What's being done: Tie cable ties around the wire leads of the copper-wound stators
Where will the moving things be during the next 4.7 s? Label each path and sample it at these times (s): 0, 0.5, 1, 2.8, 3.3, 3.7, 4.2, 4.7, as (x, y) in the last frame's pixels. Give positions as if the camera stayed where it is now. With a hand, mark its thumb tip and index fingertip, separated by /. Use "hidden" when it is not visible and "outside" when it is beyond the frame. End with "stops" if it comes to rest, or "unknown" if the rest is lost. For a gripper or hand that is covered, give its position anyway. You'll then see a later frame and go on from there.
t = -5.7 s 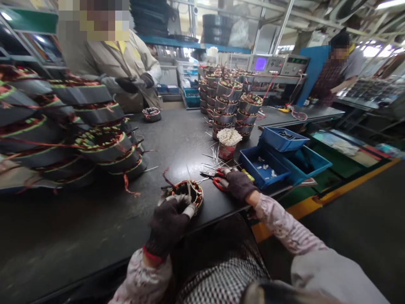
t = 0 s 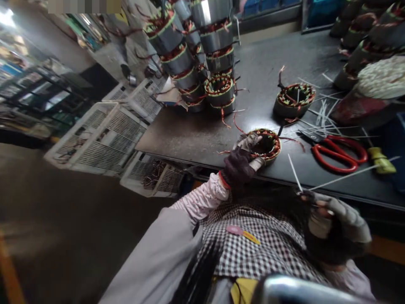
copper-wound stator: (262, 147) (261, 145) (262, 145) (329, 146) (262, 146) stops
white cable tie: (296, 174) hidden hidden (322, 185) (302, 180) (290, 177) (273, 164) hidden
left hand: (264, 157)/(265, 145) (267, 160)/(269, 154) (267, 158)/(267, 154) (344, 120)/(331, 67) (268, 159)/(267, 151) (269, 156)/(271, 145) (267, 152)/(268, 144) (271, 156)/(273, 151)
right hand: (314, 193)/(316, 195) (365, 141)/(364, 143) (324, 150)/(324, 153) (353, 216)/(349, 215) (296, 105)/(295, 118) (310, 202)/(302, 196) (278, 172)/(278, 167) (274, 159)/(278, 158)

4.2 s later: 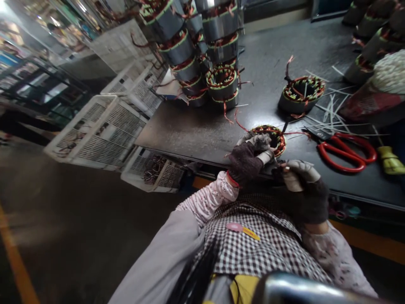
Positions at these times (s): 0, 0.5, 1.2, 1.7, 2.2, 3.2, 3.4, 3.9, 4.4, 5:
copper-wound stator: (266, 143) (265, 142) (266, 140) (265, 139) (267, 146) (271, 145) (265, 150) (272, 142) stops
white cable tie: (277, 162) hidden hidden hidden (278, 163) (292, 137) hidden hidden hidden (281, 144)
left hand: (270, 149)/(272, 142) (274, 154)/(276, 149) (274, 154)/(276, 149) (276, 155)/(278, 151) (277, 160)/(275, 156) unknown
right hand: (282, 171)/(281, 166) (278, 157)/(281, 157) (274, 157)/(277, 157) (278, 156)/(274, 150) (283, 165)/(287, 164) (273, 150)/(272, 131) (303, 138)/(304, 130) (394, 92)/(401, 92) unknown

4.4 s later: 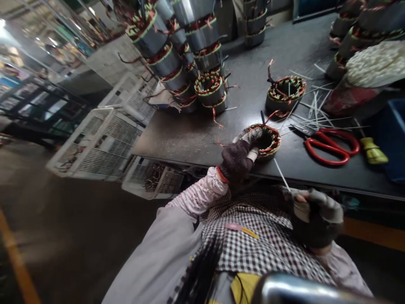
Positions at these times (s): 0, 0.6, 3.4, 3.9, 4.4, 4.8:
white cable tie: hidden (267, 144) hidden hidden hidden (269, 169)
left hand: (259, 149)/(262, 137) (265, 148)/(263, 137) (266, 154)/(273, 148) (262, 146)/(267, 139) (264, 150)/(267, 137) (263, 151)/(266, 139)

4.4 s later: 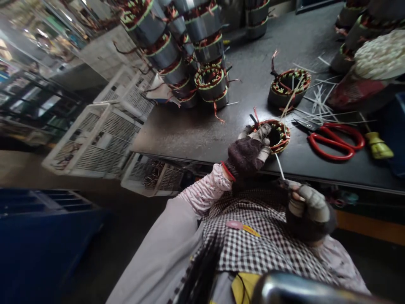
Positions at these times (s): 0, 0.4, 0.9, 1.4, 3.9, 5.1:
white cable tie: hidden (273, 165) (285, 184) (283, 172) hidden hidden
left hand: (267, 146)/(270, 132) (266, 146)/(269, 134) (266, 147)/(268, 133) (268, 147)/(270, 141) (271, 149)/(275, 146) (272, 148)/(277, 142)

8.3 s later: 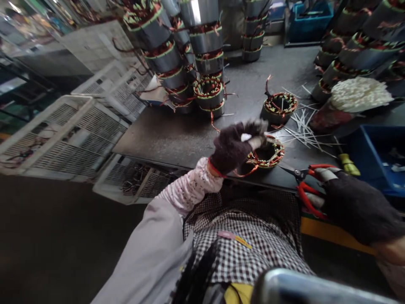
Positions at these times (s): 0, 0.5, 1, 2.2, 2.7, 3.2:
copper-wound stator: (265, 155) (265, 154) (265, 154) (285, 92) (292, 82) (292, 82)
copper-wound stator: (209, 94) (209, 94) (209, 94) (209, 94) (212, 90) (232, 123)
red-handled scissors: hidden hidden (313, 185) (298, 152) stops
left hand: (265, 132)/(267, 123) (244, 108)/(237, 70) (241, 143)/(241, 129) (291, 104)/(288, 95) (224, 94)/(215, 83) (238, 143)/(236, 126)

